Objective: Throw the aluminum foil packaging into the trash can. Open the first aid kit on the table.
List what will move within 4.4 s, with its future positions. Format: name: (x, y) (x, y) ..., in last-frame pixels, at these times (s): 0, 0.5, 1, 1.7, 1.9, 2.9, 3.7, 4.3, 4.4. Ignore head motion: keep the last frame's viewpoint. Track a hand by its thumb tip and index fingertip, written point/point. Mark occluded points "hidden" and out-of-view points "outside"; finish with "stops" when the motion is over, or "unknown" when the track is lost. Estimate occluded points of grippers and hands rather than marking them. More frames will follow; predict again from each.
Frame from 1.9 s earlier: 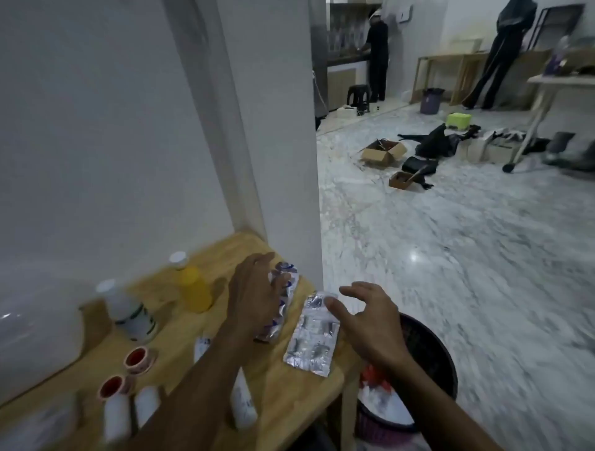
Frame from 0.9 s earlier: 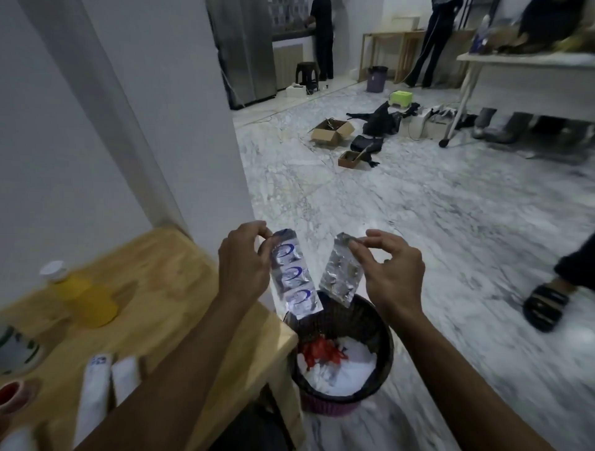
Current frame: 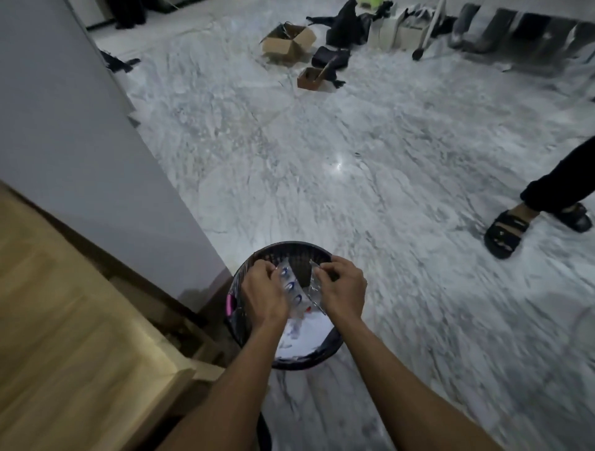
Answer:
blue-printed foil pack: (291, 286) (304, 310) (304, 310) hidden hidden hidden hidden hidden hidden
silver foil blister pack: (316, 286) (315, 321) (315, 321) hidden hidden hidden hidden hidden hidden
left hand: (276, 269)/(277, 273) (281, 273)/(265, 264) (264, 259)/(240, 234) unknown
right hand: (316, 268)/(319, 267) (313, 272)/(325, 261) (315, 252)/(330, 231) unknown

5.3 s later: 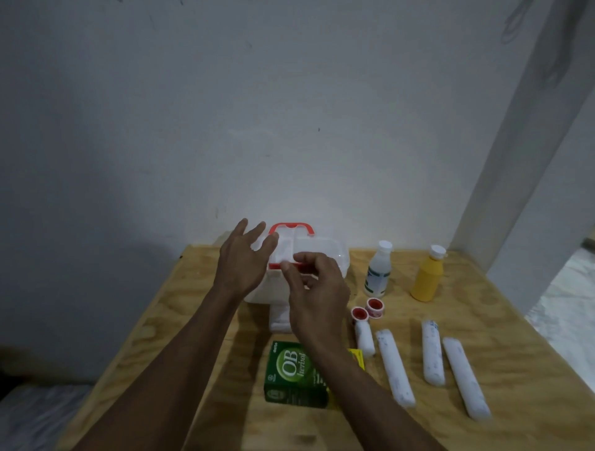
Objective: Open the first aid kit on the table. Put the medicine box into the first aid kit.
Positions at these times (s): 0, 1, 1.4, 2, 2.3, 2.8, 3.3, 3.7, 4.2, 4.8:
green and yellow medicine box: (311, 375) (311, 375) (311, 375) (311, 375) (311, 375) (311, 375) (314, 377) (313, 375) (340, 277) (333, 242)
left hand: (274, 232)/(262, 220) (257, 230)/(236, 220) (277, 234)/(253, 224) (277, 238)/(255, 226) (277, 240)/(255, 230) (276, 241)/(254, 233) (275, 241)/(253, 233) (275, 240)/(256, 233) (274, 239)/(255, 235) (277, 236)/(256, 229)
right hand: (285, 261)/(292, 255) (293, 190)/(299, 184) (299, 146)/(305, 142) (305, 153)/(313, 134) (308, 156)/(317, 136) (329, 221)/(338, 198) (320, 390)/(322, 336) (319, 395)/(324, 337) (344, 284)/(351, 244) (329, 241)/(332, 212)

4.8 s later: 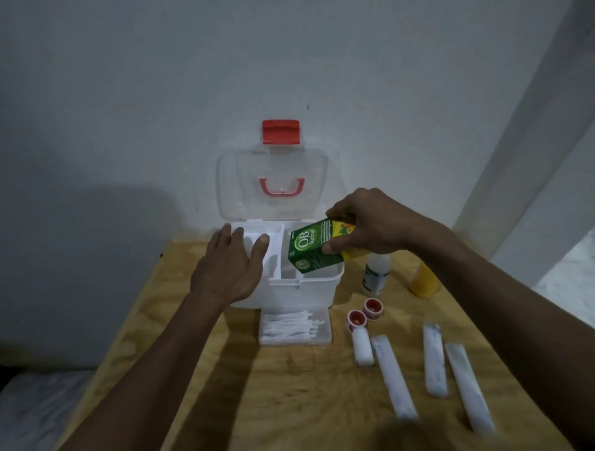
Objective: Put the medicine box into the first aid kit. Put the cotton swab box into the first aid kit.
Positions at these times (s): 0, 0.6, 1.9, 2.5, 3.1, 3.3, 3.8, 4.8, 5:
green and yellow medicine box: (327, 244) (305, 260) (296, 271) (290, 272) stops
clear cotton swab box: (295, 327) (295, 327) (295, 327) (295, 327) (295, 327) (295, 327) (293, 328) (329, 269) (329, 232)
right hand: (322, 245)/(325, 208) (290, 263)/(295, 236) (295, 241)/(284, 238) (281, 242)/(274, 240) (288, 228)/(289, 214) (307, 258)/(304, 248) (300, 347)/(312, 303) (339, 289)/(346, 240) (332, 240)/(342, 211)

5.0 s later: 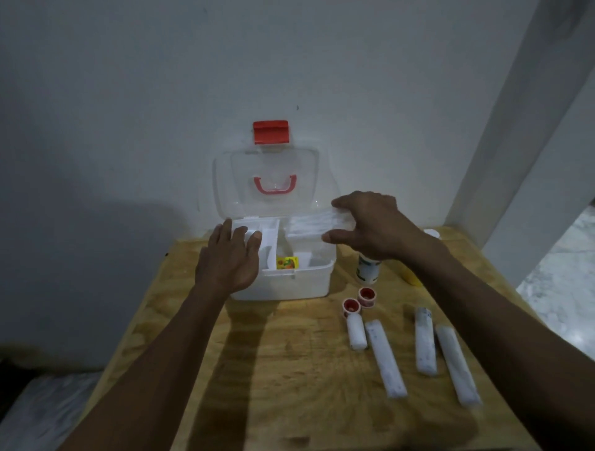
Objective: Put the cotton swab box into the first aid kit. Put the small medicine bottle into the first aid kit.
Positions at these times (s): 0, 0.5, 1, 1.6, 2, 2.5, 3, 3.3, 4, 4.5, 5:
clear cotton swab box: (321, 225) (302, 235) (295, 240) (295, 242) (290, 245) hidden hidden hidden (309, 260) stops
left hand: (254, 233)/(244, 225) (255, 235)/(245, 226) (256, 235)/(245, 226) (256, 234)/(246, 225) (256, 234)/(246, 225) (256, 234)/(245, 225) (256, 234)/(246, 225) (255, 234)/(246, 225) (252, 228)/(240, 220) (341, 308)/(343, 298) (348, 313)/(354, 304)
right hand: (323, 232)/(333, 205) (303, 242)/(314, 222) (289, 256)/(299, 237) (292, 250)/(300, 229) (293, 245)/(293, 226) (277, 226)/(278, 207) (274, 235)/(275, 213) (276, 230)/(279, 211) (304, 207)/(304, 203) (378, 290)/(377, 282) (365, 298)/(366, 295)

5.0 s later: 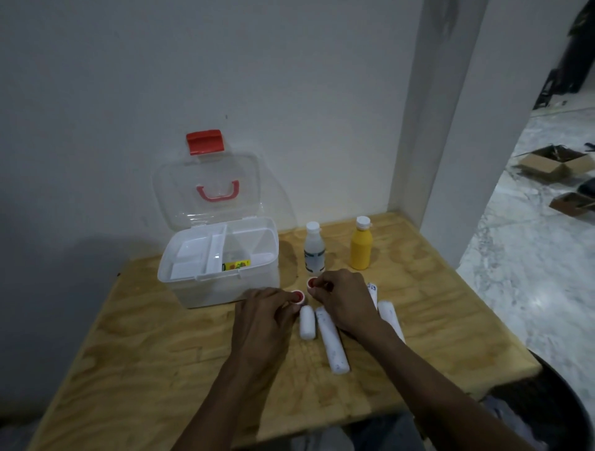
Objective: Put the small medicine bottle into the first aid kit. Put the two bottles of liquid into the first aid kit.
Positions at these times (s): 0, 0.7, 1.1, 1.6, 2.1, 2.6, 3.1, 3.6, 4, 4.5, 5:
small red and white roll: (297, 298) (267, 296) (168, 246) (180, 244) (181, 248) stops
small red and white roll: (313, 285) (296, 274) (210, 228) (193, 236) (193, 241) stops
white bottle with label: (314, 248) (314, 248) (314, 248) (314, 248) (314, 248) (314, 248) (314, 248) (316, 241) (320, 244) (248, 213) (237, 219)
yellow bottle with white cap: (361, 244) (361, 244) (361, 244) (361, 244) (361, 244) (361, 244) (361, 244) (360, 245) (360, 246) (302, 207) (257, 219)
left hand: (294, 303)/(300, 294) (268, 302)/(270, 296) (169, 248)/(169, 248) (179, 245)/(178, 240) (184, 243)/(179, 242) (183, 239)/(176, 234) (302, 246)/(290, 222) (321, 234)/(312, 220) (324, 232)/(319, 223) (244, 184)/(234, 172) (235, 194)/(228, 187)
right hand: (311, 287)/(313, 284) (293, 277)/(297, 277) (203, 232)/(210, 232) (186, 236)/(191, 235) (186, 242)/(191, 237) (210, 228)/(212, 219) (361, 222)/(368, 206) (354, 229)/(361, 214) (357, 227)/(363, 215) (300, 178)/(305, 168) (249, 195)/(254, 187)

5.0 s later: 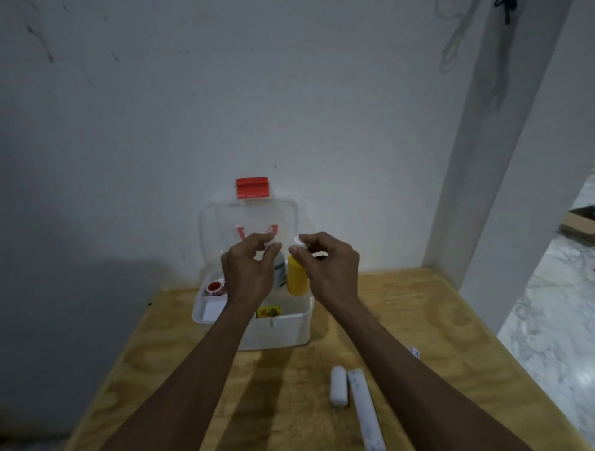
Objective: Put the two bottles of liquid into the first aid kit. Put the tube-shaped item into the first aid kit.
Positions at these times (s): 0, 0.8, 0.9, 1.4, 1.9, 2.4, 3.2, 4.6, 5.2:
white bottle with label: (277, 266) (281, 282) (280, 282) (283, 288) (282, 289) (282, 282) stops
yellow bottle with white cap: (298, 269) (297, 292) stops
short white gauze roll: (338, 386) (338, 386) (338, 386) (338, 386) (338, 386) (338, 386) (344, 383) (225, 299) (226, 303)
long white wrapped gauze roll: (366, 410) (366, 410) (366, 410) (366, 410) (366, 410) (366, 410) (372, 399) (245, 290) (244, 296)
left hand: (278, 242)/(272, 233) (285, 257)/(281, 253) (285, 259)/(281, 256) (288, 266)/(285, 263) (283, 271)/(282, 261) (289, 268)/(280, 256) (357, 382)/(343, 396) (222, 301)/(220, 286) (223, 301)/(219, 290)
right hand: (293, 245)/(298, 237) (291, 265)/(296, 262) (291, 267)/(295, 263) (290, 273)/(296, 271) (292, 279)/(297, 272) (348, 295)/(354, 284) (378, 381)/(361, 378) (239, 278)/(253, 272) (241, 282)/(249, 283)

